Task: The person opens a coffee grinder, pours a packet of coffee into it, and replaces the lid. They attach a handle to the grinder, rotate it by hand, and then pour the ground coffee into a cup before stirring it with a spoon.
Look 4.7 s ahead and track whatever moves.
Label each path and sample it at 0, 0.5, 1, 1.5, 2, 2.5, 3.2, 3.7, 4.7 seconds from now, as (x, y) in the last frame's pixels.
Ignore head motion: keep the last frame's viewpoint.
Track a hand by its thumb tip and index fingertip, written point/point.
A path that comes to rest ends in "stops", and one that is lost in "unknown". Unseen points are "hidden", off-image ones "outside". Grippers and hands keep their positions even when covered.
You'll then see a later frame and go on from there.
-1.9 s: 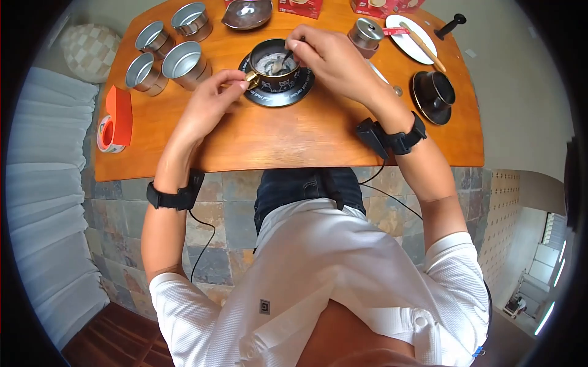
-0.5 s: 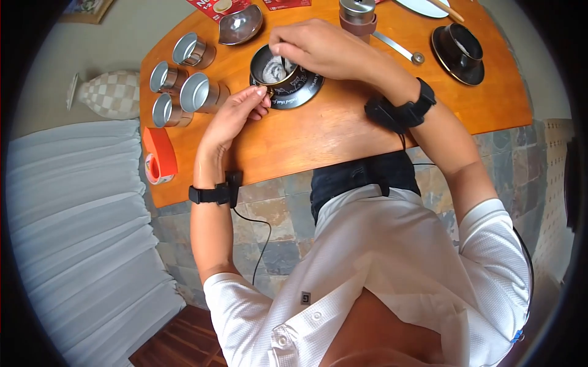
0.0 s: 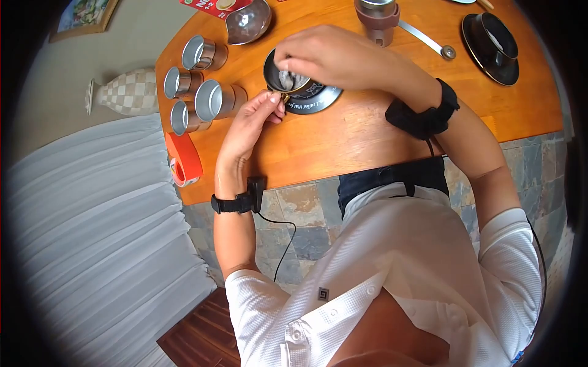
small dark-handled spoon: (291, 75) (288, 72) (298, 63) (294, 70) (294, 68) (297, 67) (284, 70) (291, 66) (293, 67)
right hand: (285, 60)/(287, 58) (284, 60)/(287, 56) (291, 51)/(293, 44) (291, 48)/(295, 45) (288, 52)/(294, 47) (288, 53)/(293, 46) (289, 63)/(287, 57) (290, 55)/(295, 49) (292, 58)/(294, 53)

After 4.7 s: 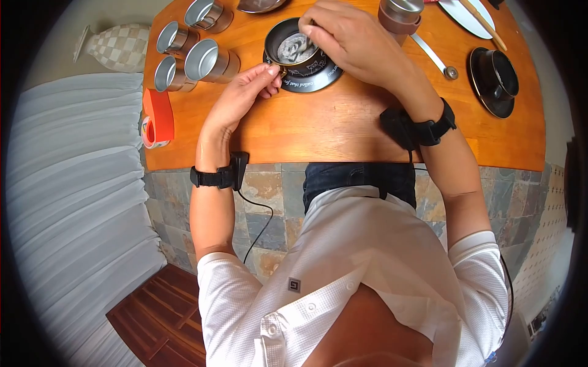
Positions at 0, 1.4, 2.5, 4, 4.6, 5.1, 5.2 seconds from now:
small dark-handled spoon: (306, 41) hidden (282, 54) (276, 50) (290, 47) (296, 43) (302, 41)
right hand: (308, 32)/(310, 29) (301, 26)/(306, 24) (286, 40)/(287, 36) (273, 37)/(277, 32) (291, 28)/(296, 25) (296, 27)/(301, 25) (299, 23)/(306, 22)

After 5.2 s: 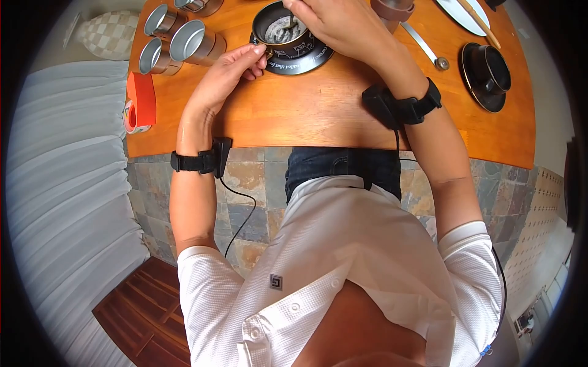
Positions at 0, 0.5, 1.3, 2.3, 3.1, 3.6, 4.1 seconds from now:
small dark-handled spoon: (291, 19) (295, 18) (290, 21) (288, 18) (274, 33) (286, 25) hidden
right hand: (289, 1)/(296, 1) outside (282, 3)/(295, 4) (285, 0)/(290, 1) (278, 15)/(283, 15) (284, 2)/(290, 2) outside

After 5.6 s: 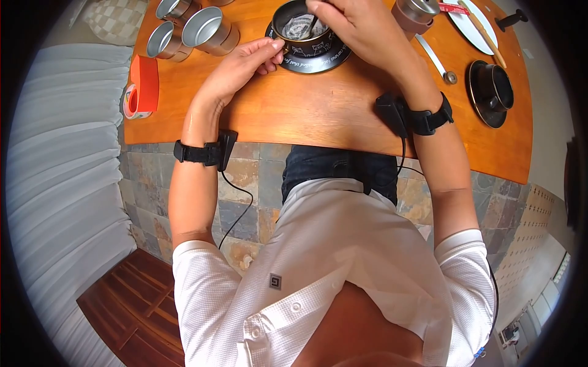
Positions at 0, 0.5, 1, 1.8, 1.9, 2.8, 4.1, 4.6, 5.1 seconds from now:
small dark-handled spoon: (313, 22) (308, 25) (307, 30) (311, 23) (302, 29) hidden hidden (318, 20) (309, 24)
right hand: (315, 1)/(321, 3) (314, 8)/(318, 10) (311, 12)/(312, 12) (314, 6)/(312, 4) (309, 10)/(305, 9) outside/(325, 1) outside/(327, 1) (321, 0)/(325, 5) (314, 4)/(318, 8)

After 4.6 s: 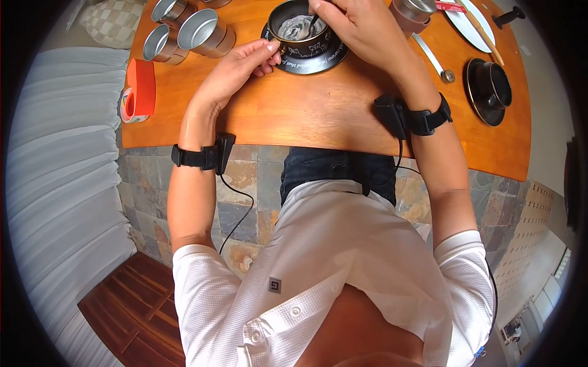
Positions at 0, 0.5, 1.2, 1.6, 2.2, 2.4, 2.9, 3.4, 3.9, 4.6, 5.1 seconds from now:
small dark-handled spoon: (313, 20) (304, 25) (305, 23) (298, 20) (307, 21) (296, 20) (304, 17) (305, 19) (295, 18) (294, 23) (294, 27)
right hand: (316, 0)/(320, 5) (309, 4)/(314, 8) outside/(317, 0) (308, 5)/(309, 4) (312, 3)/(312, 4) (309, 7)/(308, 6) (315, 4)/(315, 7) outside/(316, 3) (304, 5)/(308, 4) outside/(316, 1) (279, 4)/(297, 3)

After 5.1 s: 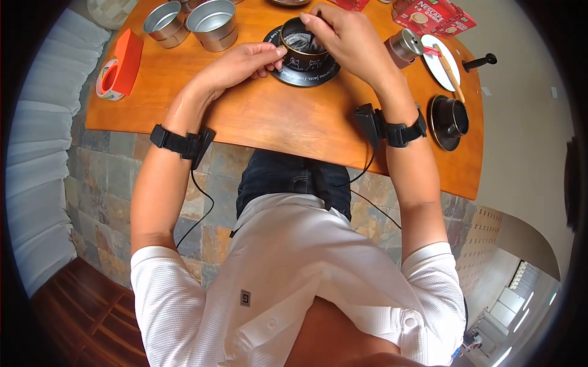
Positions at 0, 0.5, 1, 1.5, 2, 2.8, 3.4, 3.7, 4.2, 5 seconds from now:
black cup with gold handle: (305, 44) (309, 45) (307, 45) (304, 43) (306, 43) (316, 61) (308, 43) outside outside outside
small dark-handled spoon: (311, 39) (331, 44) (344, 50) (335, 47) (341, 49) (311, 30) (294, 21) outside hidden hidden
left hand: (287, 51)/(277, 69) (283, 49)/(282, 67) (276, 49)/(278, 63) (279, 52)/(282, 64) (275, 61)/(273, 60) (348, 45)/(349, 34) outside outside outside outside
right hand: (310, 17)/(320, 21) (348, 36)/(346, 36) (352, 46)/(345, 41) (341, 49)/(335, 39) (353, 53)/(346, 48) (277, 60)/(263, 61) (318, 56)/(299, 73) outside/(286, 16) outside outside

